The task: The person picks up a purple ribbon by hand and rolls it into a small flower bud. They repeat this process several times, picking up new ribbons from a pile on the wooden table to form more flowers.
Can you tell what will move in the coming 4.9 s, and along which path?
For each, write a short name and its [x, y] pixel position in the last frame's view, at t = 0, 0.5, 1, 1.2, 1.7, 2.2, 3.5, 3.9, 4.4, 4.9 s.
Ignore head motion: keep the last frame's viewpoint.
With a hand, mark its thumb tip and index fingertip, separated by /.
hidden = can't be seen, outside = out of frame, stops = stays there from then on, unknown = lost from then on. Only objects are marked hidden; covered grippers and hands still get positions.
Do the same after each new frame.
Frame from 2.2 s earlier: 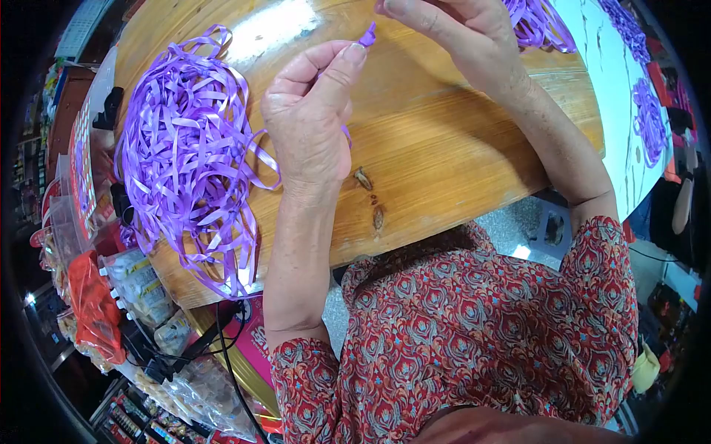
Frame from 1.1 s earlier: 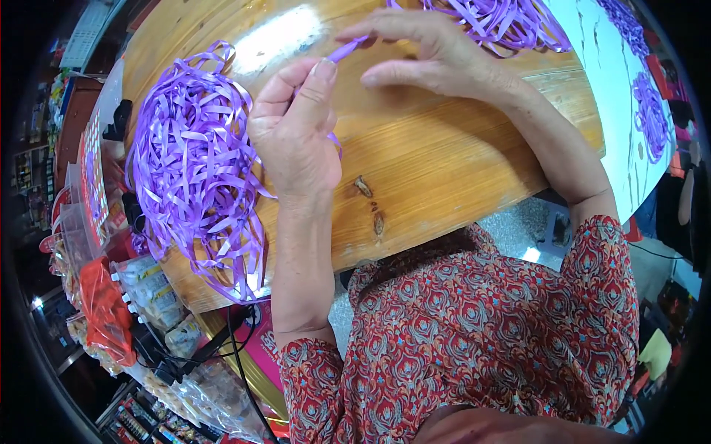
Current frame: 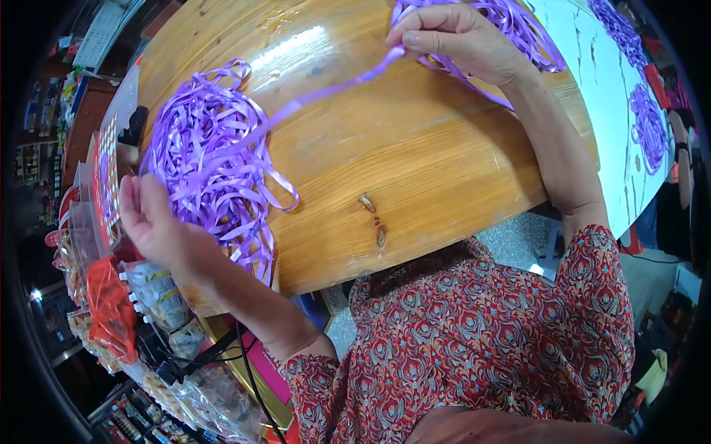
purple satin ribbon: [306, 100] [284, 153] [336, 102] [357, 85] [348, 78] [357, 85] [349, 79] [358, 85] [354, 89] [359, 94]
left hand: [156, 180]/[127, 180] [358, 83]/[353, 73] [298, 106]/[269, 78] [372, 76]/[370, 64] [340, 91]/[341, 87] [347, 92]/[346, 87] [352, 94]/[345, 82] [361, 94]/[356, 88] [353, 97]/[352, 90] [359, 99]/[357, 91]
right hand: [407, 42]/[398, 45] [385, 67]/[367, 60] [387, 79]/[372, 74] [384, 81]/[372, 68] [405, 45]/[399, 31] [394, 71]/[376, 64] [382, 84]/[358, 76] [378, 85]/[373, 77] [377, 99]/[352, 78] [382, 87]/[361, 76]

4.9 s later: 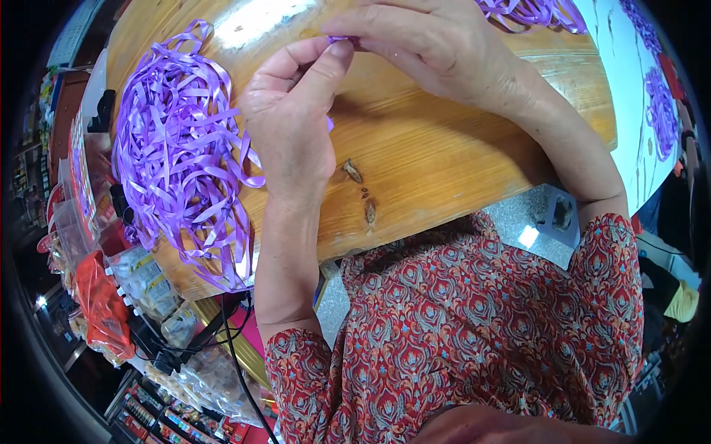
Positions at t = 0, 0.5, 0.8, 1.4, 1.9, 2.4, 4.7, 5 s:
purple satin ribbon: [339, 39] [349, 53] [349, 42] [344, 31] [343, 35] [331, 31] [344, 33] [351, 31]
left hand: [340, 46]/[338, 36] [345, 52]/[352, 50] [350, 47]/[344, 44] [340, 43]/[333, 34] [332, 51]/[332, 39] [323, 49]/[325, 38] [333, 44]/[338, 37] [333, 45]/[339, 38]
right hand: [370, 28]/[339, 14] [373, 38]/[341, 32] [375, 37]/[374, 22] [366, 20]/[356, 22] [359, 19]/[348, 29] [362, 23]/[352, 19] [380, 25]/[373, 17] [385, 22]/[389, 16]

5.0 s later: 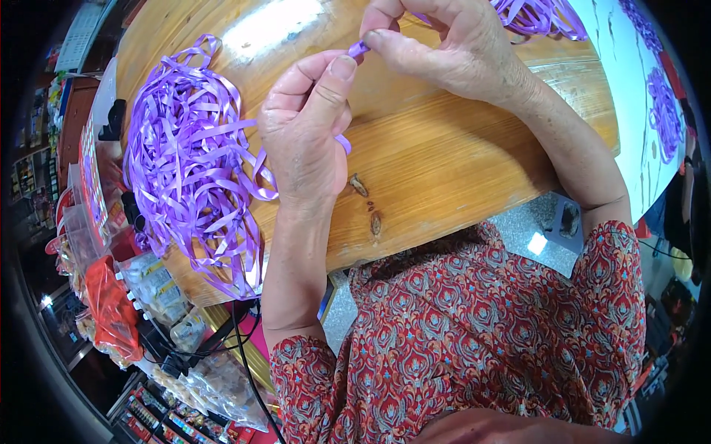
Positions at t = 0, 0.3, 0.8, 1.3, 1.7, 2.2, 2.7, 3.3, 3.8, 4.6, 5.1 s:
purple satin ribbon: [358, 50] [355, 49] [350, 61] [341, 55] [337, 53] [339, 47] [341, 56] [335, 51] [339, 42] [341, 58] [337, 148]
left hand: [341, 63]/[347, 56] [332, 64]/[337, 56] [333, 60]/[340, 56] [316, 65]/[314, 64] [306, 63]/[304, 60] [302, 63]/[303, 58] [313, 59]/[311, 57] [327, 56]/[324, 54] [353, 58]/[348, 46] [334, 67]/[340, 55] [350, 73]/[349, 67]
right hand: [390, 42]/[394, 36] [391, 30]/[394, 25] [378, 75]/[348, 36] [379, 37]/[382, 35] [375, 38]/[369, 30] [381, 66]/[342, 18] [378, 48]/[357, 39] [378, 68]/[339, 58] [375, 46]/[357, 31] [368, 67]/[330, 40] [372, 58]/[350, 54]

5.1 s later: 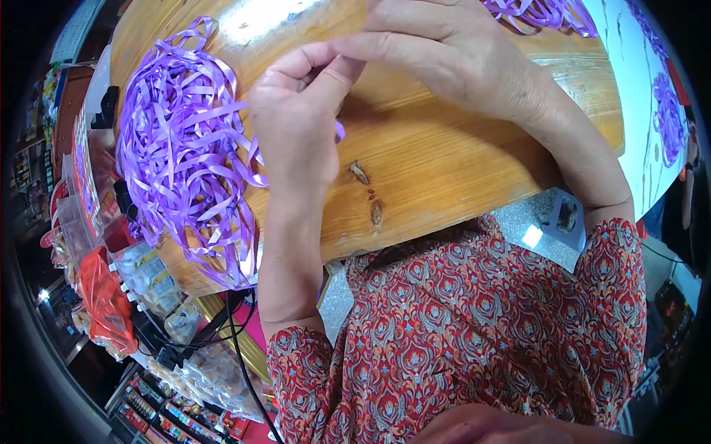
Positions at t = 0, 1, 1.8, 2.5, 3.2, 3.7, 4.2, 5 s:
purple satin ribbon: [339, 130] [351, 27] [342, 37] [355, 30] [375, 34] [357, 37] [370, 26] [332, 61]
left hand: [355, 53]/[353, 47] [343, 38]/[343, 31] [326, 44]/[336, 35] [352, 43]/[346, 30] [342, 38]/[346, 38] [329, 42]/[331, 39] [328, 34]/[334, 34] [271, 109]/[273, 88]
right hand: [380, 37]/[357, 31] [387, 27]/[379, 27] [387, 33]/[372, 11] [396, 30]/[391, 20] [370, 45]/[333, 7] [397, 35]/[404, 25] [383, 31]/[359, 6] unknown

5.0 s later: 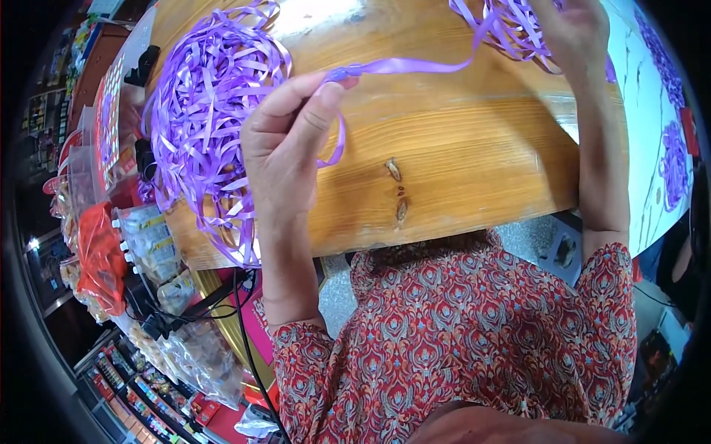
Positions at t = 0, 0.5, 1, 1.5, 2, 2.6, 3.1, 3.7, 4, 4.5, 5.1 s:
purple satin ribbon: [389, 67] [354, 114] [415, 73] [454, 49] [445, 28] [469, 92] [432, 106] [459, 122] [455, 123] [450, 126] [450, 128]
left hand: [326, 96]/[330, 79] [372, 119]/[367, 95] [222, 155]/[220, 147] [155, 186]/[164, 181] [147, 194]/[151, 180] [238, 111]/[235, 89] [349, 64]/[364, 56] [418, 88]/[421, 83] [426, 96]/[424, 88] [435, 105]/[426, 94] [435, 105]/[428, 98]
right hand: outside [396, 113]/[381, 92] [552, 67]/[555, 56] [619, 71]/[617, 62] [637, 61]/[630, 48] [631, 31]/[616, 3] [460, 47]/[440, 19] [462, 77]/[448, 54] [459, 85]/[444, 64] [455, 95]/[443, 76] [456, 102]/[443, 86]

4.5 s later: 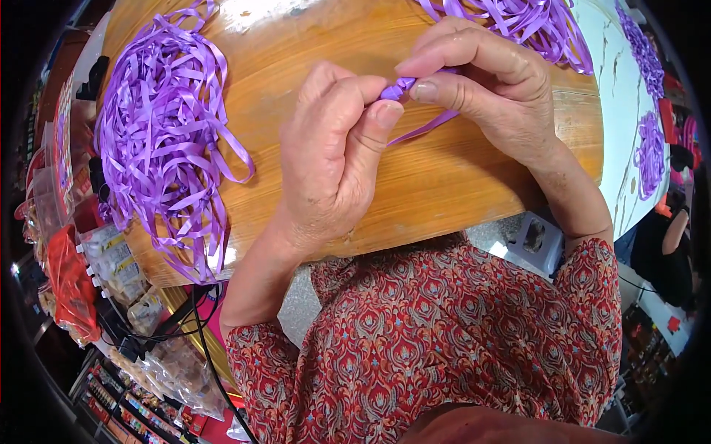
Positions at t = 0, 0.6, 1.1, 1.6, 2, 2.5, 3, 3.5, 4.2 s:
purple satin ribbon: [417, 131] [417, 133] [416, 137] [405, 151] [427, 156] [422, 158] [424, 154] [420, 159] [424, 182]
left hand: [399, 106]/[389, 93] [399, 106]/[391, 97] [412, 124]/[401, 117] [404, 121]/[412, 125] [409, 122]/[411, 122] [397, 112]/[393, 111] [421, 139]/[398, 122] [416, 148]/[396, 139] [419, 144]/[407, 148]
right hand: [423, 94]/[410, 71] [424, 102]/[410, 83] [429, 110]/[414, 96] [441, 122]/[415, 97] [460, 107]/[428, 68] [441, 114]/[417, 71] [437, 114]/[419, 86] [439, 124]/[426, 107] [441, 130]/[427, 109]

